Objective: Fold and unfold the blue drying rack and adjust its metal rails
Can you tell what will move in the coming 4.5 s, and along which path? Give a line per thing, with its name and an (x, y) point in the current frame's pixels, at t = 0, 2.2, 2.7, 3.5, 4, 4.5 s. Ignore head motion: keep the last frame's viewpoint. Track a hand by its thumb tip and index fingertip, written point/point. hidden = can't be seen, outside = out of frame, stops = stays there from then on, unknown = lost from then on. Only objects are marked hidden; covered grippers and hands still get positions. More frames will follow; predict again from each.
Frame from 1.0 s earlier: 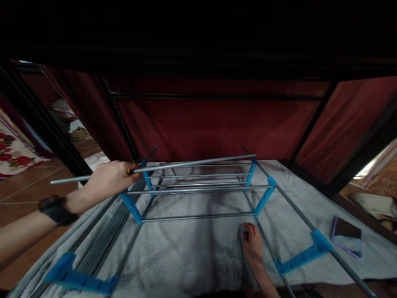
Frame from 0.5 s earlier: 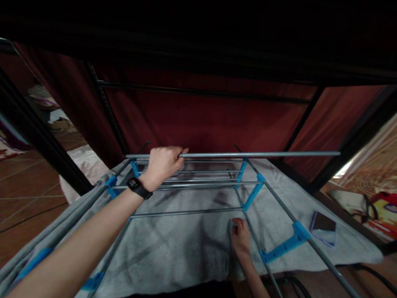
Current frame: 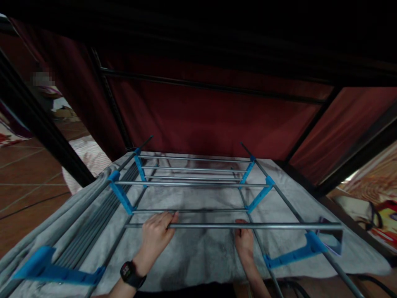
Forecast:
gray metal rod: (228, 226) (193, 232) (189, 228) (190, 224) (192, 228) (200, 226)
left hand: (175, 217)/(172, 227) (174, 238)/(176, 235) (173, 235)/(176, 228) (169, 232)/(177, 231) (174, 232)/(179, 227) (178, 229)/(180, 225)

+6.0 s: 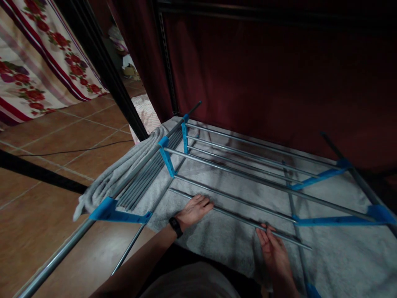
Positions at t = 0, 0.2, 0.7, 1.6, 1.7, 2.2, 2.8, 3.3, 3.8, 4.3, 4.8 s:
gray metal rod: (230, 214) (231, 214) (231, 214) (230, 214) (229, 214) (229, 213) (228, 211) (226, 209) (231, 207) (232, 202) (234, 199)
left hand: (207, 208)/(211, 208) (207, 208)/(212, 208) (211, 209)/(213, 206) (212, 209)/(213, 207) (212, 210)/(213, 207) (211, 209)/(213, 206) (212, 209)/(211, 206) (209, 208)/(210, 202) (209, 204)/(213, 200) (211, 201)/(214, 196) (213, 200)/(215, 195)
right hand: (268, 234)/(268, 234) (269, 233)/(272, 233) (271, 231)/(270, 233) (270, 232)/(272, 233) (270, 232)/(271, 231) (270, 233)/(269, 230) (270, 232)/(269, 232) (282, 231)/(278, 228) (302, 229)/(297, 227) (312, 223)/(307, 222) (314, 217)/(311, 219)

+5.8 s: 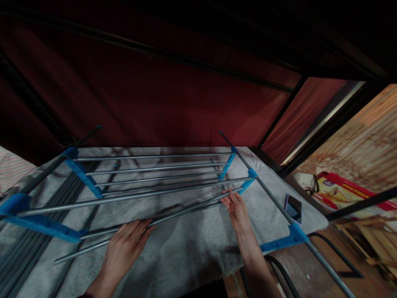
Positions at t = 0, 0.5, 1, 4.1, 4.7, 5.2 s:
gray metal rod: (171, 217) (170, 216) (171, 218) (168, 230) (168, 235) (170, 235)
left hand: (151, 231)/(152, 224) (151, 230)/(151, 222) (150, 232)/(152, 224) (144, 246)/(151, 240) (145, 248)/(152, 243) (147, 245)/(152, 238)
right hand: (230, 193)/(231, 194) (230, 192)/(231, 194) (230, 195)/(231, 198) (228, 246)/(210, 290) (234, 216)/(234, 215) (238, 216)/(238, 216)

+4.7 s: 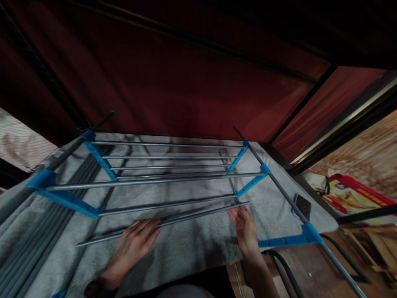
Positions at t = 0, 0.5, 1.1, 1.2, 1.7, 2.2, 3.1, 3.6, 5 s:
gray metal rod: (177, 220) (178, 220) (182, 216) (181, 216) (173, 214) (174, 211) (174, 218) (178, 223) (175, 218)
left hand: (156, 230)/(161, 226) (158, 227)/(161, 222) (159, 224)/(162, 217) (158, 223)/(162, 216) (154, 221)/(157, 213) (153, 221)/(155, 215) (155, 226)/(156, 221) (158, 230)/(160, 228) (155, 224)/(154, 222)
right hand: (241, 209)/(241, 208) (245, 209)/(245, 210) (244, 208)/(245, 210) (244, 208)/(244, 209) (242, 203)/(243, 203) (242, 196)/(242, 196) (235, 204)/(238, 207) (234, 214)/(234, 215) (233, 210)/(233, 211)

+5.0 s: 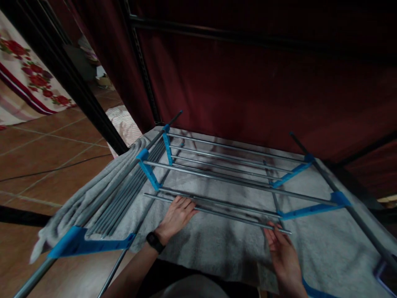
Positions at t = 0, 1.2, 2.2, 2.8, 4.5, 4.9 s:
gray metal rod: (212, 212) (222, 198) (221, 195) (221, 195) (215, 212) (214, 220)
left hand: (196, 211)/(195, 208) (206, 200)/(203, 196) (207, 197)/(206, 192) (206, 195)/(206, 190) (200, 212)/(199, 210) (199, 220)/(198, 217)
right hand: (276, 230)/(275, 230) (294, 204)/(297, 207) (312, 217)/(320, 214) (309, 216)/(319, 208) (294, 224)/(306, 219) unknown

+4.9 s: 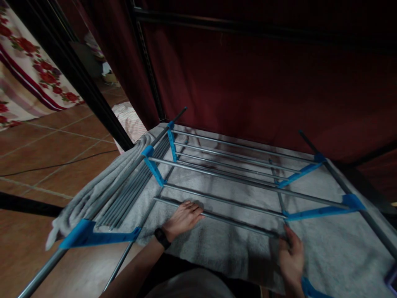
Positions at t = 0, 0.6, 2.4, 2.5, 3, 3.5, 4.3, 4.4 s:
gray metal rod: (218, 218) (219, 220) (219, 216) (221, 214) (223, 204) (225, 199) (225, 194) (224, 194)
left hand: (202, 216)/(202, 214) (203, 219)/(203, 216) (197, 214)/(203, 214) (200, 213)/(205, 212) (207, 207)/(207, 202) (210, 202)/(209, 196) (212, 197)/(211, 192) (211, 197)/(211, 191)

